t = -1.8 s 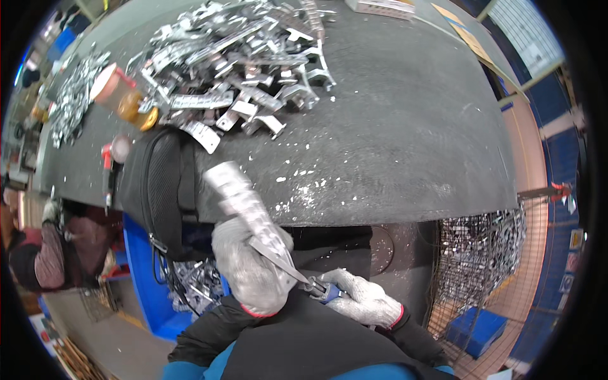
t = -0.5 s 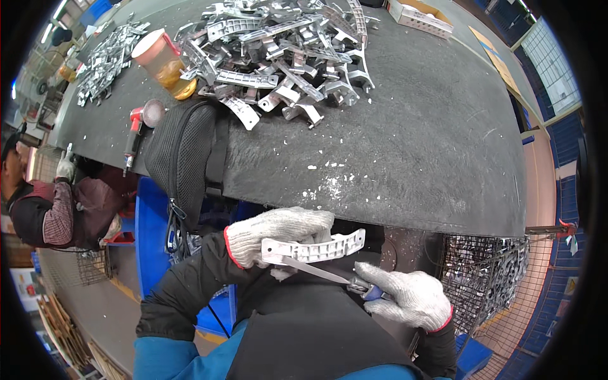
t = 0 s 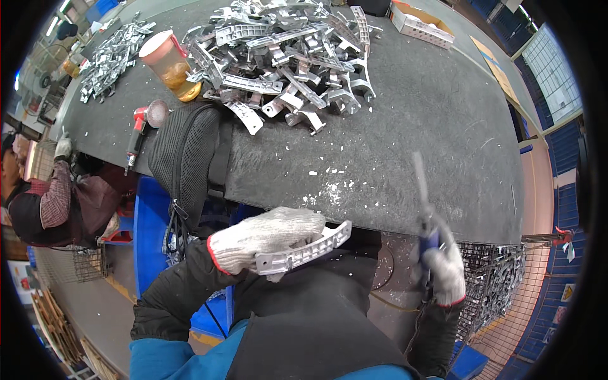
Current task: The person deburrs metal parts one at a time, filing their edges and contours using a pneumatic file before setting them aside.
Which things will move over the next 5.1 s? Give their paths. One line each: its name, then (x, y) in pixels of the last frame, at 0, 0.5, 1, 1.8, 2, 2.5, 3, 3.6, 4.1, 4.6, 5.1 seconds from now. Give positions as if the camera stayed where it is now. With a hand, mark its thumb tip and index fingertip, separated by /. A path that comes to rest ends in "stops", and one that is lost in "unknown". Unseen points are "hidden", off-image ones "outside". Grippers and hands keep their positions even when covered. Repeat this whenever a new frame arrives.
blue pneumatic file: (428, 237) (440, 197) (437, 197) (436, 200) (432, 201) (434, 199) (440, 202) (356, 268) (377, 259) (380, 261) (387, 249)
curved ribbed metal bracket: (306, 253) (124, 243) hidden hidden hidden hidden hidden hidden hidden hidden hidden
curved ribbed metal bracket: hidden hidden hidden (324, 105) (343, 113) (340, 155) (312, 171) (307, 233) (300, 221) (298, 195) (302, 192)
left hand: (315, 250)/(315, 246) (139, 253)/(128, 248) (347, 112)/(339, 92) (351, 97)/(347, 100) (338, 110)/(339, 115) (320, 163)/(345, 163) (305, 183)/(296, 175) (298, 257)/(294, 259) (293, 234)/(276, 239) (289, 187)/(288, 179) (300, 179)/(286, 178)
right hand: (421, 254)/(426, 216) (434, 207)/(450, 187) (428, 210)/(447, 189) (427, 214)/(447, 193) (425, 213)/(445, 190) (428, 211)/(445, 188) (430, 216)/(450, 193) (357, 284)/(364, 243) (372, 276)/(381, 236) (385, 277)/(379, 239) (393, 267)/(384, 230)

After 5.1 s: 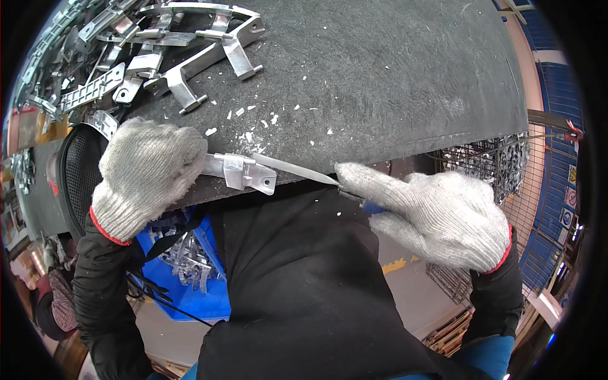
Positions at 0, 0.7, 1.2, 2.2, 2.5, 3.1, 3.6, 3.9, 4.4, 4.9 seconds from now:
blue pneumatic file: (366, 202) (365, 208) (358, 216) (372, 195) (381, 198) (383, 198) (388, 203) (358, 221) (345, 219) (350, 216)
curved ribbed metal bracket: (213, 165) (213, 166) (211, 165) (235, 173) (206, 175) (248, 169) (230, 183) (224, 165) (223, 169) (223, 172)
left hand: (202, 149)/(183, 159) (200, 149)/(184, 158) (199, 148)/(182, 158) (218, 180)/(222, 156) (154, 151)/(173, 122) (227, 167)/(230, 130) (206, 189)/(194, 168) (215, 179)/(201, 143) (211, 179)/(203, 148) (217, 185)/(207, 146)
right hand: (383, 228)/(353, 172) (385, 231)/(356, 182) (379, 240)/(352, 190) (386, 217)/(365, 167) (390, 220)/(374, 169) (392, 218)/(380, 166) (388, 226)/(377, 178) (366, 237)/(349, 195) (354, 229)/(328, 201) (355, 229)/(335, 199)

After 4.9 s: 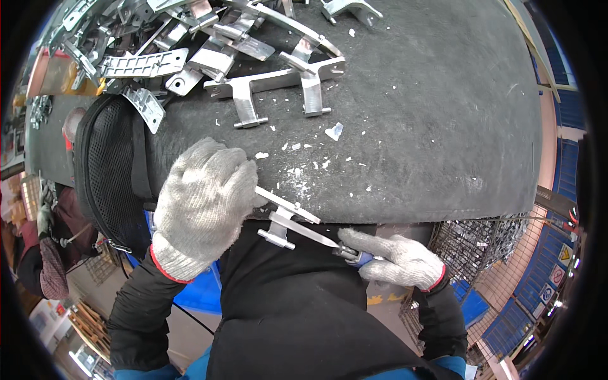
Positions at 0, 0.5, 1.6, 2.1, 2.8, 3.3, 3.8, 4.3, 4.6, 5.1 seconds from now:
blue pneumatic file: (358, 257) (346, 267) (343, 290) (345, 298) (332, 275) (336, 274) (348, 275) (363, 274) (346, 289) (349, 290)
curved ribbed metal bracket: (260, 192) (254, 205) (253, 214) (254, 208) (237, 216) (243, 221) (241, 220) (250, 218) (252, 219) (256, 221)
left hand: (249, 201)/(253, 164) (238, 205)/(248, 178) (235, 206)/(245, 190) (246, 217)/(248, 184) (231, 232)/(224, 212) (234, 233)/(229, 216) (231, 240)/(227, 216) (236, 243)/(234, 222) (240, 243)/(236, 221) (244, 245)/(240, 223)
right hand: (361, 272)/(348, 237) (354, 279)/(331, 246) (355, 299)/(326, 270) (360, 312)/(331, 279) (343, 287)/(323, 247) (340, 290)/(324, 249) (342, 299)/(340, 250) (350, 290)/(362, 245) (342, 307)/(343, 266) (342, 305)/(345, 263)

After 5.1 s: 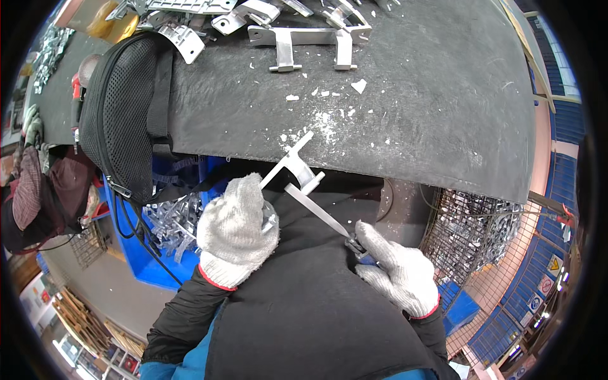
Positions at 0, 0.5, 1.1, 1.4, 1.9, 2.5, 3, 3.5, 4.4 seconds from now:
blue pneumatic file: (363, 255) (360, 266) (350, 265) (347, 267) (340, 263) (337, 265) (386, 218) (401, 206) (422, 235)
curved ribbed metal bracket: (271, 176) (271, 173) (269, 172) (270, 173) (271, 174) (263, 165) (355, 120) (380, 121) (375, 137)
left hand: (254, 204)/(254, 175) (259, 206)/(259, 179) (265, 208)/(261, 177) (266, 207)/(259, 176) (268, 207)/(260, 176) (259, 201)/(250, 167) (364, 129)/(373, 84) (385, 122)/(399, 87) (349, 146)/(400, 70)
right hand: (356, 272)/(359, 225) (355, 283)/(354, 234) (362, 279)/(338, 243) (358, 283)/(336, 252) (348, 271)/(327, 240) (350, 283)/(328, 240) (386, 239)/(394, 182) (402, 225)/(399, 172) (421, 261)/(425, 196)

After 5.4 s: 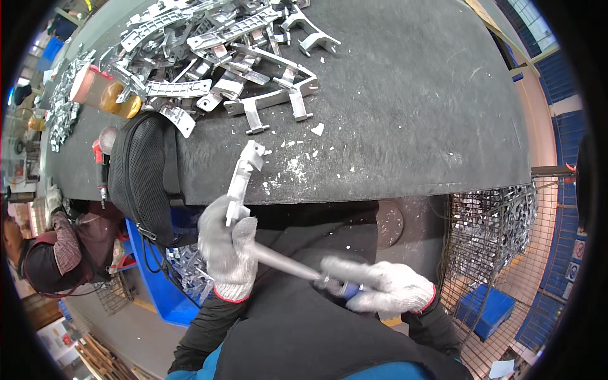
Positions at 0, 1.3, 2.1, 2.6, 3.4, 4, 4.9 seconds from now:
blue pneumatic file: (344, 289) (346, 268) (351, 266) (349, 257) (353, 256) (342, 247) (340, 237)
curved ribbed metal bracket: (240, 183) (263, 189) (271, 187) (272, 187) (283, 189) (276, 194) (278, 185)
left hand: (259, 216)/(245, 218) (255, 161)/(246, 143) (263, 154)/(253, 141) (267, 155)/(257, 139) (270, 150)/(263, 134) (260, 158)/(262, 148) (268, 150)/(270, 134)
right hand: (351, 303)/(330, 256) (352, 284)/(346, 242) (356, 284)/(351, 239) (352, 275)/(348, 231) (356, 271)/(347, 229) (337, 262)/(336, 223) (339, 255)/(332, 219)

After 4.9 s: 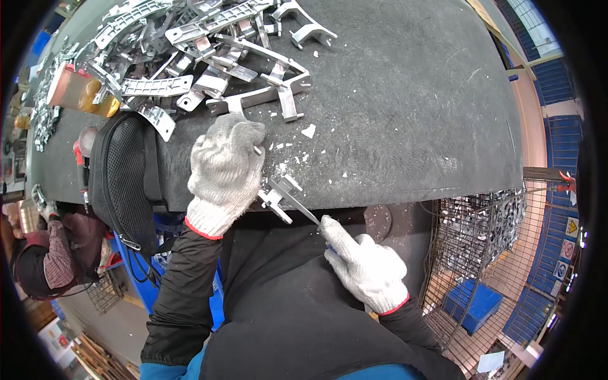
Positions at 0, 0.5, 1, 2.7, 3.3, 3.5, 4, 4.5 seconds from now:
blue pneumatic file: (331, 242) (324, 250) (335, 232) (334, 284) (336, 273) (331, 274) (315, 276) (326, 290)
curved ribbed metal bracket: (265, 190) (257, 179) (261, 176) (275, 261) (265, 246) (260, 231) (264, 229) (281, 233)
left hand: (253, 152)/(256, 136) (256, 183)/(246, 172) (270, 179)/(266, 170) (284, 275)/(287, 269) (274, 260)/(288, 250) (271, 243)/(280, 229) (281, 242)/(273, 215) (288, 247)/(286, 226)
right hand: (329, 260)/(322, 225) (317, 263)/(321, 222) (328, 251)/(332, 208) (331, 304)/(330, 257) (333, 294)/(331, 242) (324, 293)/(333, 237) (310, 295)/(318, 240) (325, 308)/(321, 245)

